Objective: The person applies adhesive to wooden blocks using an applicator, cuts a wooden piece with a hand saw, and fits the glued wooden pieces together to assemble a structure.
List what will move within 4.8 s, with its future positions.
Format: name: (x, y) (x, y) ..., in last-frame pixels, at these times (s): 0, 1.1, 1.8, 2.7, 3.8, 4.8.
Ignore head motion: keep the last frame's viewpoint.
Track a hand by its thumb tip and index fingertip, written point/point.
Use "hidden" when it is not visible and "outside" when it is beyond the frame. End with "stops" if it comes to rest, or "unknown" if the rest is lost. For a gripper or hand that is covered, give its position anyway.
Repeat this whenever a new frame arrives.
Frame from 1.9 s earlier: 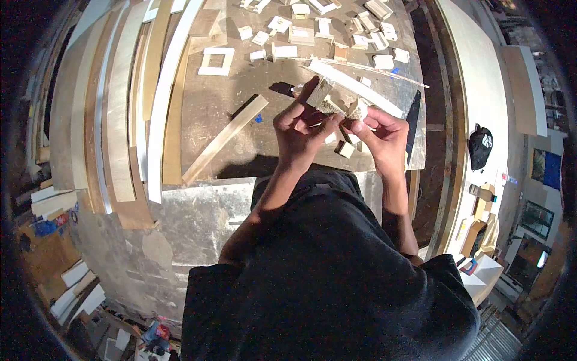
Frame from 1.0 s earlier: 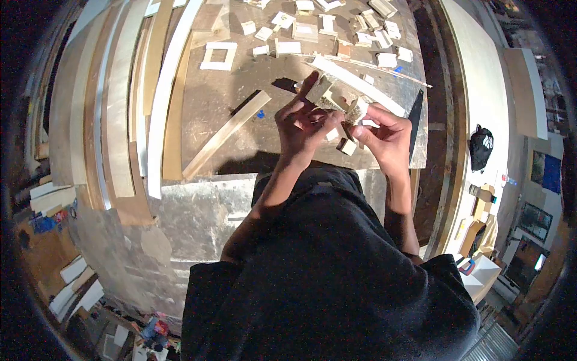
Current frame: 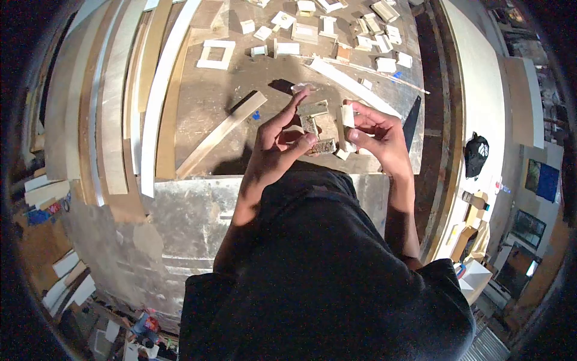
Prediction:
L-shaped wooden block assembly: (316, 137) (325, 138) (332, 141) (344, 144) (304, 116) (315, 134)
long narrow wooden block: (348, 126) (348, 125) (357, 125) (367, 128) (335, 123) (333, 129)
small square wooden block: (313, 108) (325, 107) (330, 108) (338, 112) (286, 107) (286, 107)
left hand: (312, 137)/(303, 88) (322, 135)/(314, 95) (328, 138)/(322, 92) (343, 145)/(334, 102) (303, 121)/(302, 112) (317, 138)/(314, 122)
right hand: (348, 134)/(348, 104) (361, 125)/(353, 106) (359, 161)/(362, 103) (356, 167)/(368, 102) (333, 137)/(338, 115) (337, 155)/(333, 114)

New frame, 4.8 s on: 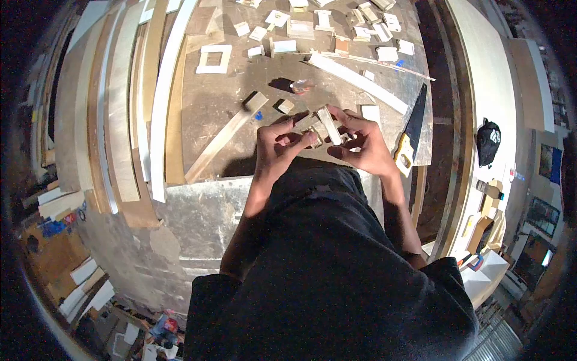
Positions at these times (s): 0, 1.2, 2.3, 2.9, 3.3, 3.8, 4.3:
L-shaped wooden block assembly: (311, 132) (302, 129) (300, 119) (301, 113) (255, 130) (236, 115) (244, 102)
long narrow wooden block: (329, 125) (329, 118) hidden hidden (351, 119) stops
small square wooden block: (286, 106) (286, 106) (286, 106) (286, 106) (291, 108) (284, 105) (301, 99)
left hand: (312, 136)/(309, 120) (307, 137)/(299, 115) (296, 128)/(293, 110) (298, 127)/(297, 112) (245, 136)/(250, 118) (233, 117)/(236, 101) (246, 114)/(236, 80)
right hand: (335, 151)/(327, 110) (330, 126)/(328, 104) (313, 130)/(312, 118) (313, 128)/(311, 111) (286, 118)/(292, 105) (295, 120)/(287, 97) (305, 125)/(294, 76)

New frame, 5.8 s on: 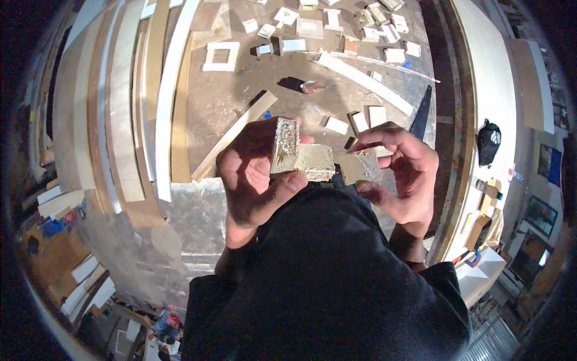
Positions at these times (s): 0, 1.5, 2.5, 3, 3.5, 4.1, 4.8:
L-shaped wooden block assembly: (298, 155) (312, 131) (334, 141) (331, 133) (331, 129) (331, 125) (333, 122)
small square wooden block: (360, 167) (385, 135) (380, 139) (370, 135) (371, 136) (370, 130) (371, 129)
left hand: (302, 181)/(282, 122) (311, 148)/(302, 100) (340, 161)/(320, 109) (344, 153)/(326, 104) (353, 149)/(332, 98) (350, 146)/(324, 92) (333, 139)/(320, 96)
right hand: (361, 187)/(363, 139) (402, 156)/(372, 115) (377, 162)/(377, 130) (369, 151)/(367, 129) (363, 159)/(368, 126) (361, 154)/(366, 120) (342, 146)/(357, 107)

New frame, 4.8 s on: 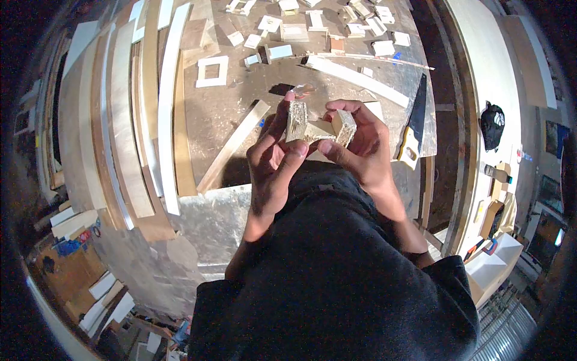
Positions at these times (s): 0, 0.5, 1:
left hand: (304, 143)/(291, 102) (303, 142)/(289, 102) (292, 141)/(291, 107)

